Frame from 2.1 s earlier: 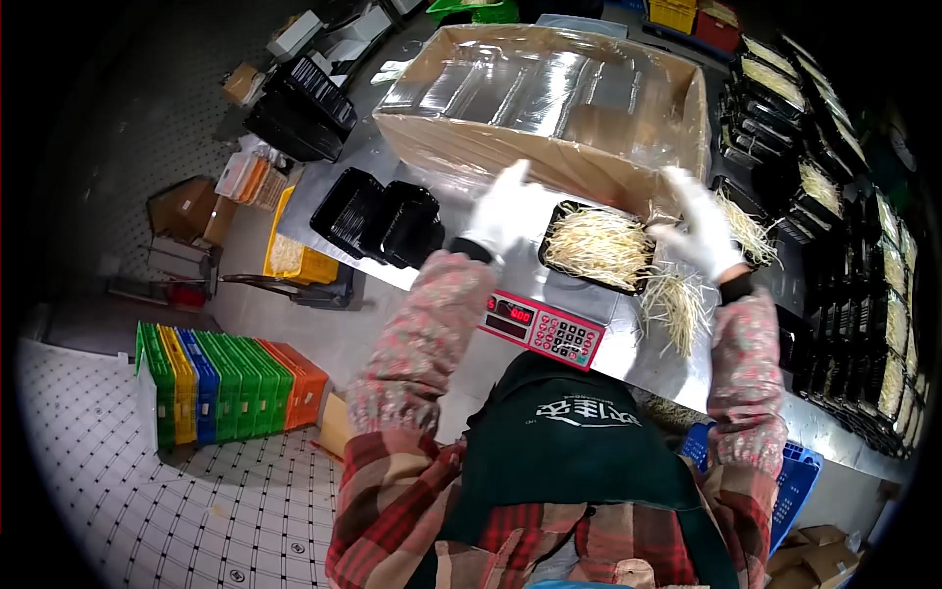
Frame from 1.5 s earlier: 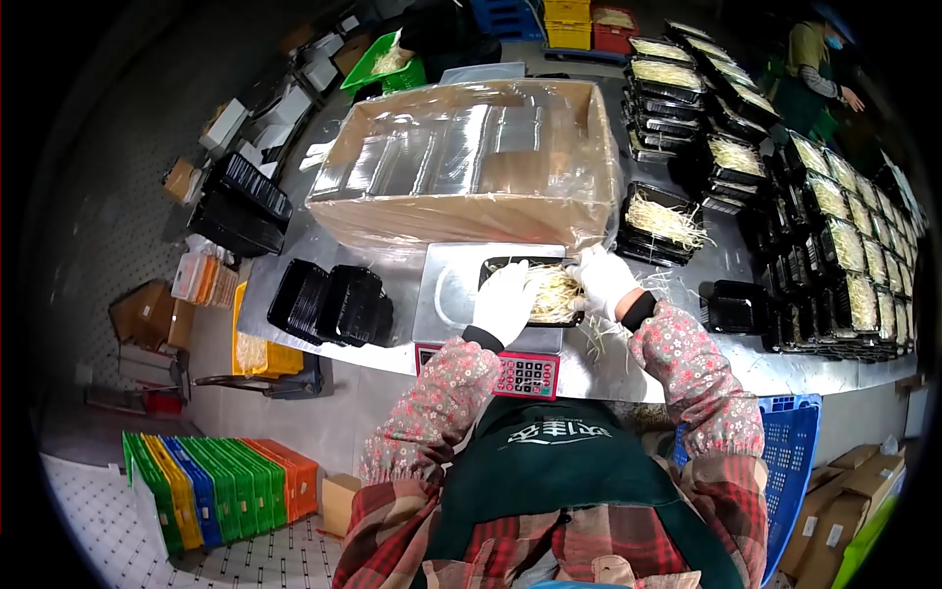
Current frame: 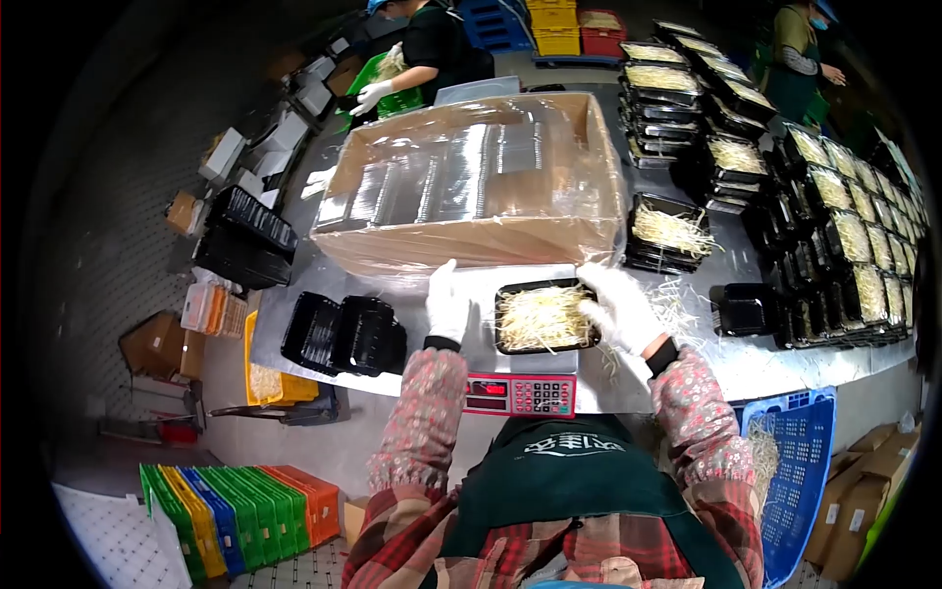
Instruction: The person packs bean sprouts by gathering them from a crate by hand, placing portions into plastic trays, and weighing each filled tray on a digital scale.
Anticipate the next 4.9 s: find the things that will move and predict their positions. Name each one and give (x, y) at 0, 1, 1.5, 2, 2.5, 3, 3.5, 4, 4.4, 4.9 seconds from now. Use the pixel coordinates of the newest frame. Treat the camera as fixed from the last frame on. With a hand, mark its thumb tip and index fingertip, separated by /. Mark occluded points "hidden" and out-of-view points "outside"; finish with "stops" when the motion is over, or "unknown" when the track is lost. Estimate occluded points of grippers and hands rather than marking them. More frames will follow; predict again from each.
black plastic tray of bean sprouts: (546, 317) (546, 317) (546, 317) (546, 317) (546, 317) (539, 319) (539, 320) (566, 323) (693, 162) (750, 144)
clear plastic lid: hidden hidden hidden (546, 214) (534, 315) (537, 316) (540, 317) (567, 320) (693, 160) (751, 143)
left hand: (461, 278)/(453, 263) (552, 319)/(551, 285) (555, 324)/(548, 291) (503, 310)/(488, 273) (483, 342)/(472, 316) (492, 306)/(495, 299) (488, 331)/(486, 324) (515, 340)/(506, 332) (567, 311)/(562, 288) (562, 330)/(557, 317)
right hand: (585, 309)/(583, 272) (531, 323)/(560, 279) (530, 214)/(536, 202) (546, 202)/(542, 194) (574, 328)/(571, 284) (571, 286)/(576, 275) (579, 317)/(593, 311) (619, 329)/(629, 319) (723, 167)/(730, 175) (768, 157)/(755, 164)

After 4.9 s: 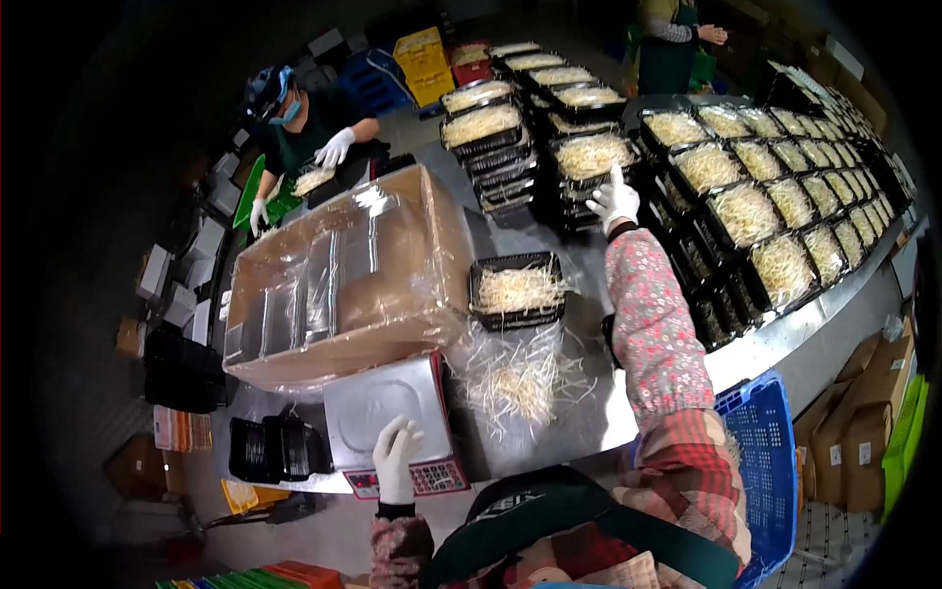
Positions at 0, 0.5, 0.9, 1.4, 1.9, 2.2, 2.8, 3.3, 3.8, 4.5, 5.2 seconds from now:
handful of bean sprouts: hidden hidden hidden hidden (722, 495) (718, 489) (689, 496) (728, 504) (726, 480) (706, 504) (717, 495)
left hand: (403, 433)/(402, 420) (499, 412)/(495, 383) (649, 486)/(675, 449) (670, 527)/(712, 509) (710, 485)/(725, 475) (706, 488)/(724, 473) (682, 482)/(691, 472) (698, 503)/(716, 501) (725, 485)/(733, 469) (694, 492)/(694, 490) (702, 496)/(725, 486)
right hand: (614, 165)/(604, 177) (722, 428)/(721, 423) (721, 562)/(741, 564) (680, 541)/(702, 518) (719, 520)/(732, 501) (711, 503)/(726, 491) (702, 542)/(725, 534) (736, 517)/(749, 498) (732, 481)/(738, 477) (714, 531)/(717, 524) (726, 501)/(734, 493)

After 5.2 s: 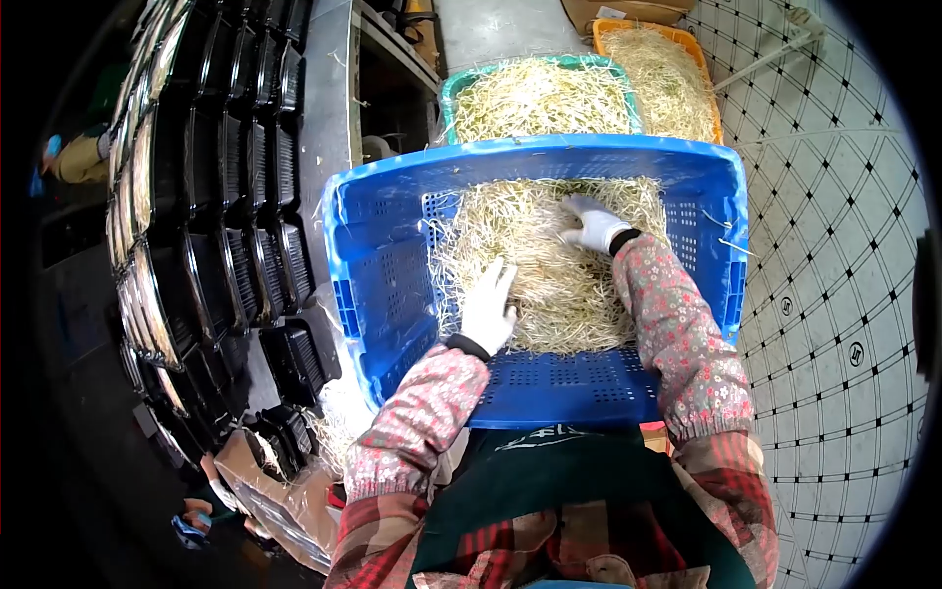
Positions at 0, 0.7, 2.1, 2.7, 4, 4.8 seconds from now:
black plastic tray of bean sprouts: (266, 454) (266, 454) (340, 526) (355, 534) (356, 541) (356, 549)
handful of bean sprouts: (536, 265) (335, 434) hidden hidden hidden hidden
left hand: (512, 309)/(514, 268) (366, 423)/(351, 414) (357, 554)/(350, 552) (357, 560)/(345, 558) (354, 554)/(350, 550) outside/(368, 588)
right hand: (562, 239)/(567, 205) (541, 270)/(535, 239) (344, 557)/(339, 555) (366, 553)/(350, 548) (347, 535)/(345, 531) (338, 505)/(307, 502)

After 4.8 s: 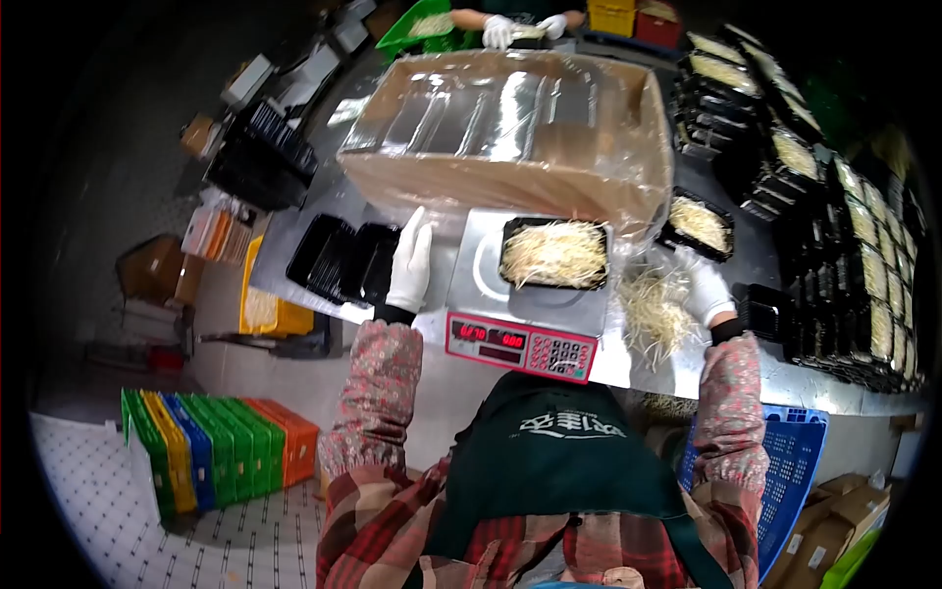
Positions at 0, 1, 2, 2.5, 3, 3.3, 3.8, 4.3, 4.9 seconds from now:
left hand: (427, 230)/(426, 212) (507, 246)/(496, 220) (533, 277)/(526, 212) (529, 275)/(515, 201) (538, 251)/(524, 223) (514, 249)/(520, 224) (572, 257)/(571, 224) (557, 251)/(551, 215) (531, 290)/(526, 263)
right hand: (664, 295)/(676, 247) (645, 262)/(640, 250) (673, 274)/(675, 261) (550, 282)/(555, 283) (551, 247)/(546, 218) (599, 241)/(597, 220) (596, 237)/(599, 213) (652, 309)/(659, 262) (554, 265)/(565, 222)

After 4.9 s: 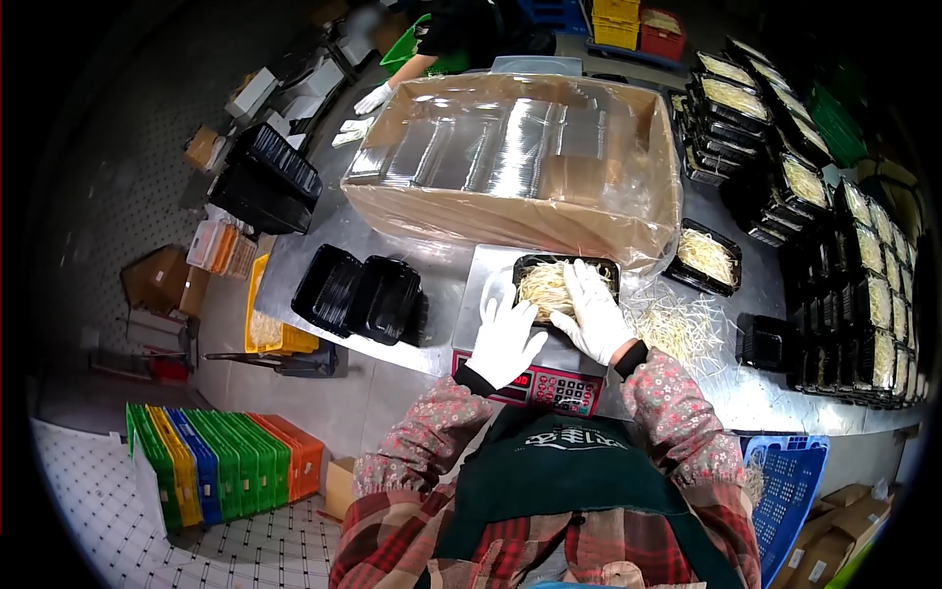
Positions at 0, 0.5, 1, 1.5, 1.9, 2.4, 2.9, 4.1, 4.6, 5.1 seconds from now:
black plastic tray of bean sprouts: (565, 290) (565, 290) (565, 290) (565, 290) (565, 290) (567, 297) (558, 293) (669, 377) (818, 168) (820, 171)
clear plastic lid: hidden hidden hidden (585, 147) (526, 294) (565, 297) (563, 293) (675, 377) (819, 166) (822, 170)
left hand: (537, 335)/(532, 308) (567, 293)/(570, 264) (584, 294)/(583, 263) (447, 310)/(452, 293) (441, 253)/(471, 235) (515, 280)/(506, 263) (516, 267)/(524, 255) (619, 342)/(616, 325) (579, 326)/(579, 313) (595, 331)/(592, 318)
right hand: (560, 312)/(572, 267) (586, 281)/(596, 247) (581, 177)/(585, 134) (595, 164)/(596, 161) (598, 304)/(575, 284) (604, 283)/(609, 261) (603, 269)/(603, 268) (700, 363)/(712, 358) (827, 175)/(826, 183) (829, 203)/(822, 211)

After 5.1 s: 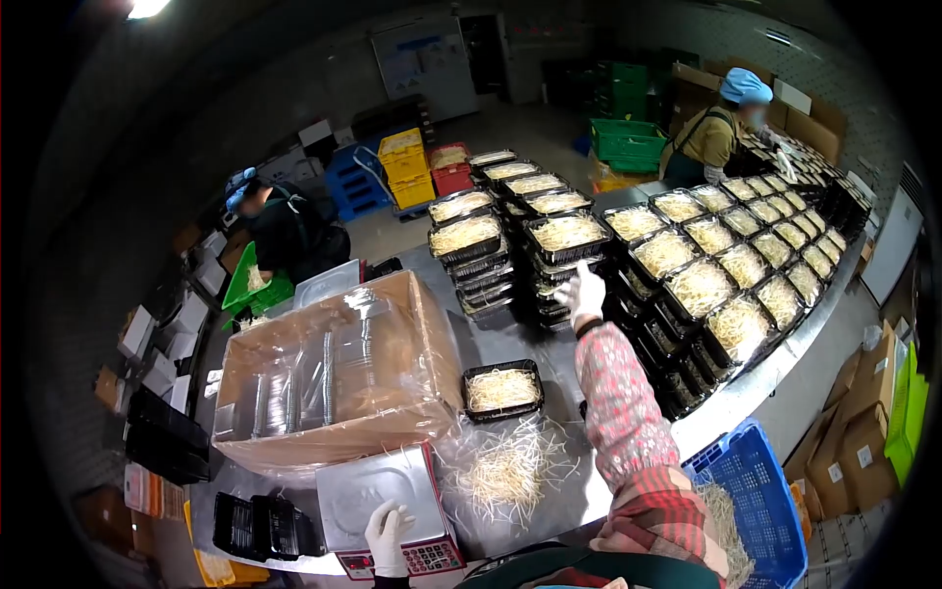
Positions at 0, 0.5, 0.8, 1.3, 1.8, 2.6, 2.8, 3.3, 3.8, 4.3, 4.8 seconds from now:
bunch of bean sprouts: hidden hidden hidden hidden (704, 568) (697, 583) (719, 564) (700, 523) (702, 534) (732, 503) (757, 537)
left hand: (392, 512)/(392, 502) (465, 487)/(463, 472) (582, 526)/(591, 508) (704, 536)/(717, 511) (666, 546)/(682, 524) (671, 583)/(687, 581) (695, 562)/(705, 558) (689, 526)/(689, 515) (691, 523)/(681, 509) (726, 492)/(723, 494) (715, 484)/(717, 481)
right hand: (581, 262)/(577, 276) (636, 517)/(654, 502) (668, 563)/(676, 560) (746, 571)/(756, 560) (720, 581)/(743, 567) outside/(706, 584) (724, 573)/(730, 563) (705, 527)/(713, 522) (730, 529)/(729, 528) (749, 499)/(742, 493) (769, 533)/(772, 525)

